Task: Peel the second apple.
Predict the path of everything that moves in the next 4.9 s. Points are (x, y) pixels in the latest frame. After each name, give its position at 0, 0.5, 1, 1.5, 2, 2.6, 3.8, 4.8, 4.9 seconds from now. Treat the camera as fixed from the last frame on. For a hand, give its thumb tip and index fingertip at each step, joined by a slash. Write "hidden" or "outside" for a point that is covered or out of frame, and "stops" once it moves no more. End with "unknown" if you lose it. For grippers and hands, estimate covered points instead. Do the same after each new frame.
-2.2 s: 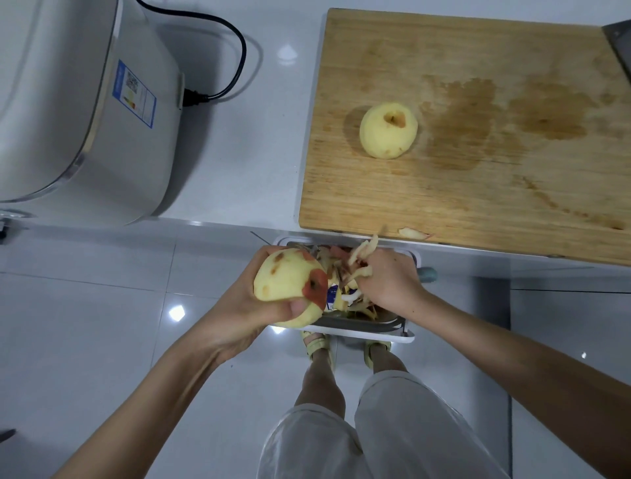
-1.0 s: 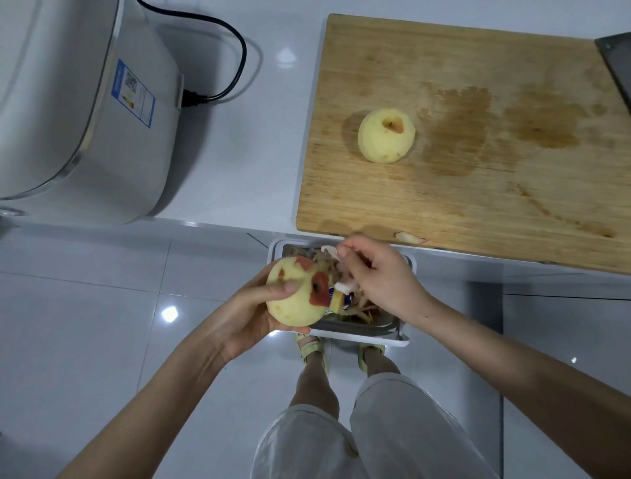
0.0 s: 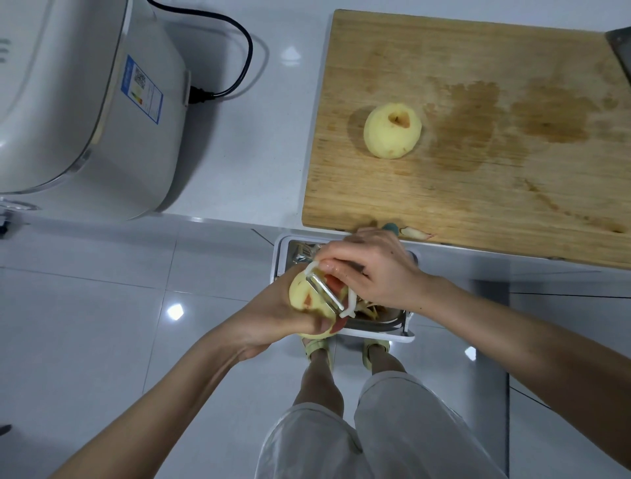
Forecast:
peeled apple: (315, 303) (317, 304) (304, 287) (312, 291) (307, 290) (318, 288) (310, 279) (301, 260) (303, 265)
green-handled peeler: (345, 277) (350, 283) (373, 277) (395, 273) (384, 269) (354, 270) (381, 297) (367, 264) (367, 262)
left hand: (331, 334)/(340, 284) (334, 331)/(340, 289) (315, 315)/(317, 262) (331, 302)/(323, 263) (329, 307)/(320, 265) (335, 319)/(331, 267) (307, 244)/(331, 270) (305, 246)/(323, 239) (298, 232)/(323, 243)
right hand: (320, 250)/(314, 257) (333, 258)/(325, 261) (355, 263)/(339, 265) (391, 279)/(382, 285) (362, 244)/(361, 248) (327, 244)/(332, 252) (357, 263)/(362, 285) (352, 229)/(356, 254) (351, 234)/(343, 249)

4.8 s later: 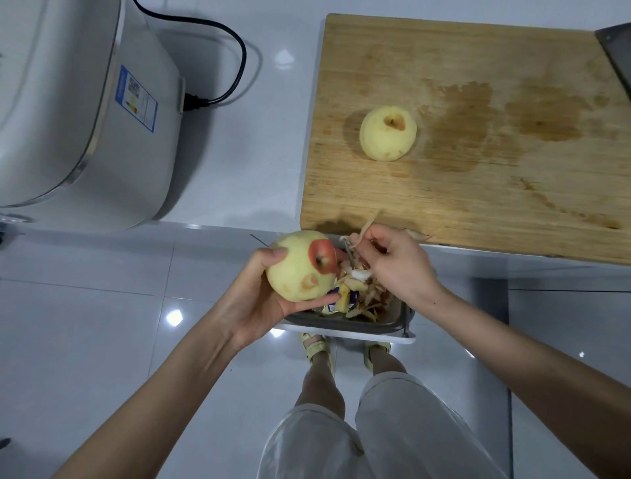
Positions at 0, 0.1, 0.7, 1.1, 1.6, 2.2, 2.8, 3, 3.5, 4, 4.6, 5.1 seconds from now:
peeled apple: (302, 266) (303, 270) (324, 274) (327, 280) (326, 290) (327, 289) (327, 277) (328, 276) (328, 287) (325, 294) (307, 273) (318, 282)
green-handled peeler: (367, 267) (367, 265) (373, 286) (374, 252) (390, 231) (374, 247) (385, 303) (372, 303) (367, 281) (368, 257) (378, 266) (397, 255)
left hand: (305, 252)/(322, 243) (298, 237)/(323, 248) (331, 269)/(333, 257) (326, 242)/(349, 265) (324, 250)/(344, 275) (326, 253)/(336, 273) (326, 266)/(329, 246) (334, 257)/(330, 240) (330, 263)/(344, 271) (322, 274)/(344, 282) (315, 260)/(326, 257) (309, 258)/(334, 265)
right hand: (351, 232)/(356, 257) (350, 237)/(342, 252) (353, 246)/(347, 274) (361, 219)/(359, 234) (344, 221)/(356, 231) (332, 228)/(342, 239) (356, 264)/(364, 284) (357, 267)/(356, 282) (351, 249)/(337, 275) (328, 242)/(314, 237) (346, 242)/(330, 245) (359, 242)/(353, 249)

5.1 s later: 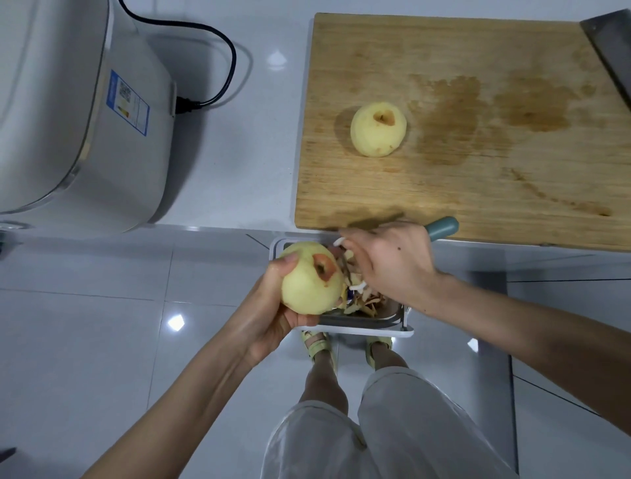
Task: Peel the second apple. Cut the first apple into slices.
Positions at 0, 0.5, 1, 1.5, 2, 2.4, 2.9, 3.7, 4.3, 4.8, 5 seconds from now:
peeled apple: (312, 278) (301, 279) (303, 263) (301, 236) (400, 172) (538, 98) (550, 84) (546, 85) (545, 85) (547, 83) (544, 88)
green-handled peeler: (389, 249) (377, 308) (415, 256) (390, 280) (518, 204) outside outside outside stops
cleaver with wooden handle: (611, 51) (611, 51) (611, 51) (611, 51) (611, 51) (611, 51) (611, 51) (611, 51) outside (618, 32) (614, 40)
left hand: (302, 254)/(328, 261) (304, 248)/(316, 261) (312, 240)/(320, 249) (309, 213)/(318, 213) (441, 172)/(415, 145) (552, 133)/(547, 72) (570, 112)/(557, 56) (559, 78)/(544, 55) (552, 72)/(520, 68) stops
right hand: (352, 237)/(346, 245) (353, 280)/(350, 309) (407, 230)/(401, 223) (375, 248)/(364, 260) (514, 167)/(500, 182) outside outside outside outside outside outside

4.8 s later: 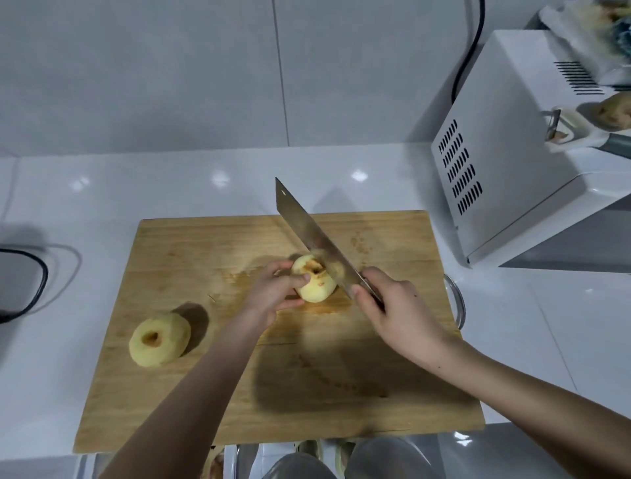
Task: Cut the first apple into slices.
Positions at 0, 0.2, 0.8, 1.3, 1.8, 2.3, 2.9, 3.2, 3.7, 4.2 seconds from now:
peeled apple: (314, 278) (313, 281) (314, 281) (306, 285) (301, 300) (291, 291) (283, 281) stops
cleaver with wooden handle: (331, 256) (331, 260) (322, 266) (316, 263) (317, 267) (340, 267) (333, 263) (330, 262) (330, 269) (325, 268)
peeled apple half: hidden hidden hidden (317, 242) (324, 263) stops
left hand: (311, 277)/(299, 265) (313, 275)/(297, 265) (313, 278)/(296, 269) (304, 284)/(294, 268) (304, 287)/(287, 281) (296, 286)/(295, 279) (284, 268)/(289, 267) (287, 266)/(291, 265) (292, 266)/(292, 266) (291, 269)/(291, 268)
right hand: (352, 283)/(354, 286) (345, 282)/(348, 289) (329, 282)/(332, 283) (328, 291)/(330, 287) (329, 293)/(333, 298) (351, 283)/(354, 297) (348, 282)/(346, 295) (342, 283)/(342, 296) (340, 286)/(339, 297) (336, 288)/(337, 299)

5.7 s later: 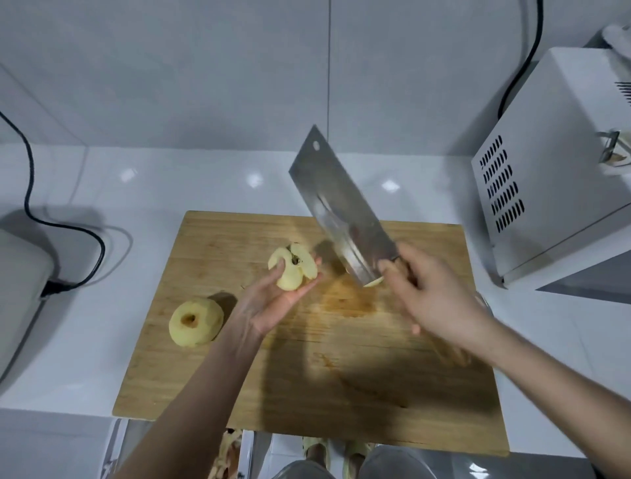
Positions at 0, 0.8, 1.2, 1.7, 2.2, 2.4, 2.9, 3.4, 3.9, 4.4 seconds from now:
peeled apple: (293, 267) (306, 256) (310, 254) (313, 254) (297, 264) (279, 275) (143, 407) outside (185, 371) (284, 321)
cleaver with wooden handle: (359, 232) (310, 279) (309, 280) (312, 267) (319, 249) (328, 238) (195, 377) (126, 454) (234, 348) (311, 299)
apple core piece: hidden hidden hidden (315, 253) (299, 263) (291, 268) (164, 392) hidden hidden hidden
left hand: (290, 262)/(304, 245) (319, 283)/(322, 259) (329, 262)/(330, 246) (327, 290)/(331, 244) (317, 280)/(317, 234) (292, 303)/(293, 250) (172, 440)/(169, 359) outside/(69, 461) (165, 344)/(213, 350) (281, 316)/(292, 313)
right hand: (378, 261)/(379, 272) (354, 320)/(360, 319) (356, 318)/(360, 316) (352, 313)/(358, 313) (353, 302)/(370, 317) (360, 285)/(360, 295) (232, 402)/(242, 409) (156, 475)/outside (258, 378)/(258, 389) (345, 349)/(363, 361)

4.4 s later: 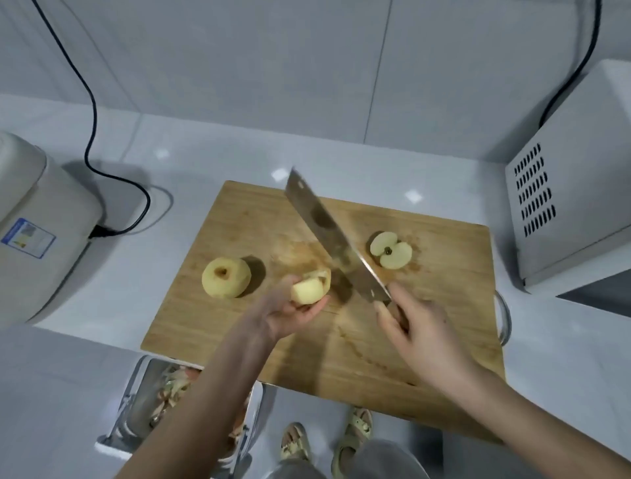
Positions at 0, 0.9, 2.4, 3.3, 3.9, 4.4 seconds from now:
peeled apple: (311, 287) (313, 301) (307, 280) (307, 277) (306, 276) (396, 297)
cleaver with wooden handle: (348, 257) (330, 300) (373, 270) (280, 305) (379, 276) (441, 232)
left hand: (310, 281)/(319, 282) (314, 301)/(320, 300) (303, 268)/(304, 253) (173, 386)/(183, 374) (311, 270)/(292, 248) (401, 302)/(402, 279)
right hand: (374, 306)/(390, 317) (370, 332)/(382, 337) (395, 295)/(394, 308) (300, 319)/(307, 334) (394, 298)/(397, 312) (454, 264)/(465, 278)

